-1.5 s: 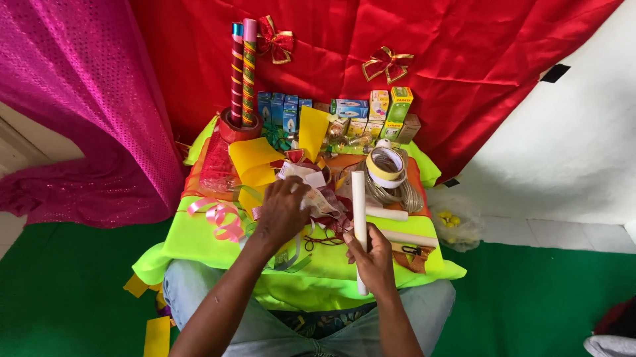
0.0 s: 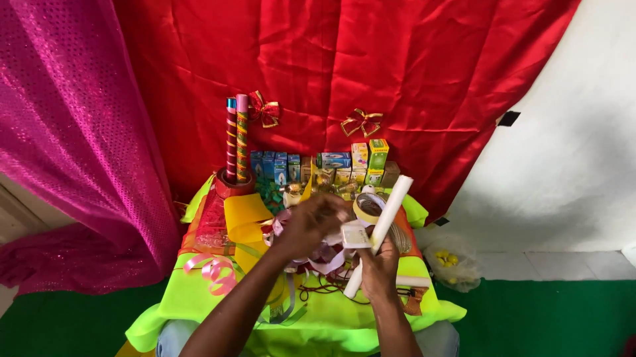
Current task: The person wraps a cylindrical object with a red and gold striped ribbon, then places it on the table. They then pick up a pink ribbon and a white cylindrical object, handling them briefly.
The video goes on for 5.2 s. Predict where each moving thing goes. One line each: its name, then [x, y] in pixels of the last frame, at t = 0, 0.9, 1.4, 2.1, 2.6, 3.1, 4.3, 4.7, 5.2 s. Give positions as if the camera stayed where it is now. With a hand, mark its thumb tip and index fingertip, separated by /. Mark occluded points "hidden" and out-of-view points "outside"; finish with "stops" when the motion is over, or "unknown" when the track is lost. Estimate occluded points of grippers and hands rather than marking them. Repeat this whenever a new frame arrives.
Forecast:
white cylindrical stick: [379, 236] [425, 217] [427, 232] [407, 246] [403, 251] [407, 240] [378, 248] [387, 245] [384, 244]
pale pink-white ribbon with gold pattern: [343, 243] [370, 238] [355, 246] [345, 225] [344, 219] [337, 253] [336, 257] [327, 220] [313, 224]
pink glitter ribbon: [286, 226] [286, 223] [300, 256] [288, 259] [281, 262] stops
left hand: [343, 217]/[345, 212] [311, 233]/[321, 227] [303, 204]/[307, 199] [334, 180]/[342, 184] [329, 160]/[331, 166] [299, 242]/[291, 222] [334, 258]/[342, 256] [304, 202]/[307, 202] [275, 188]/[280, 184]
right hand: [352, 238]/[362, 229] [398, 222]/[408, 214] [404, 235]/[411, 226] [385, 251]/[393, 243] [380, 253]/[387, 245] [383, 246]/[391, 237] [358, 255]/[362, 246] [366, 251]/[371, 239] [363, 247]/[367, 238]

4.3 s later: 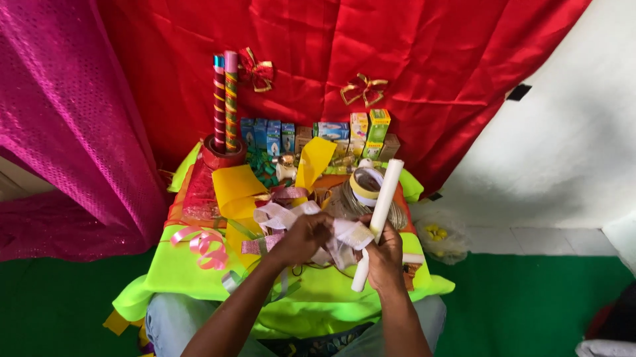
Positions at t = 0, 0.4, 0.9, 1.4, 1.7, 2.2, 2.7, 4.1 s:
white cylindrical stick: [378, 225] [387, 223] [383, 222] [374, 226] [354, 246] [351, 257] [346, 255] [376, 245]
pale pink-white ribbon with gold pattern: [333, 233] [326, 196] [310, 199] [302, 204] [310, 211] [309, 220] [314, 219] [319, 236]
left hand: [331, 234]/[339, 233] [302, 176]/[305, 175] [270, 159]/[275, 155] [280, 188]/[289, 162] [285, 217]/[309, 171] [310, 207]/[311, 183] [305, 207]/[319, 190] [313, 258]/[308, 253]
right hand: [356, 232]/[361, 223] [364, 229]/[370, 216] [361, 224]/[366, 215] [356, 231]/[370, 213] [349, 248]/[344, 242] [346, 259]/[342, 250] [340, 263]/[337, 248] [352, 234]/[357, 234]

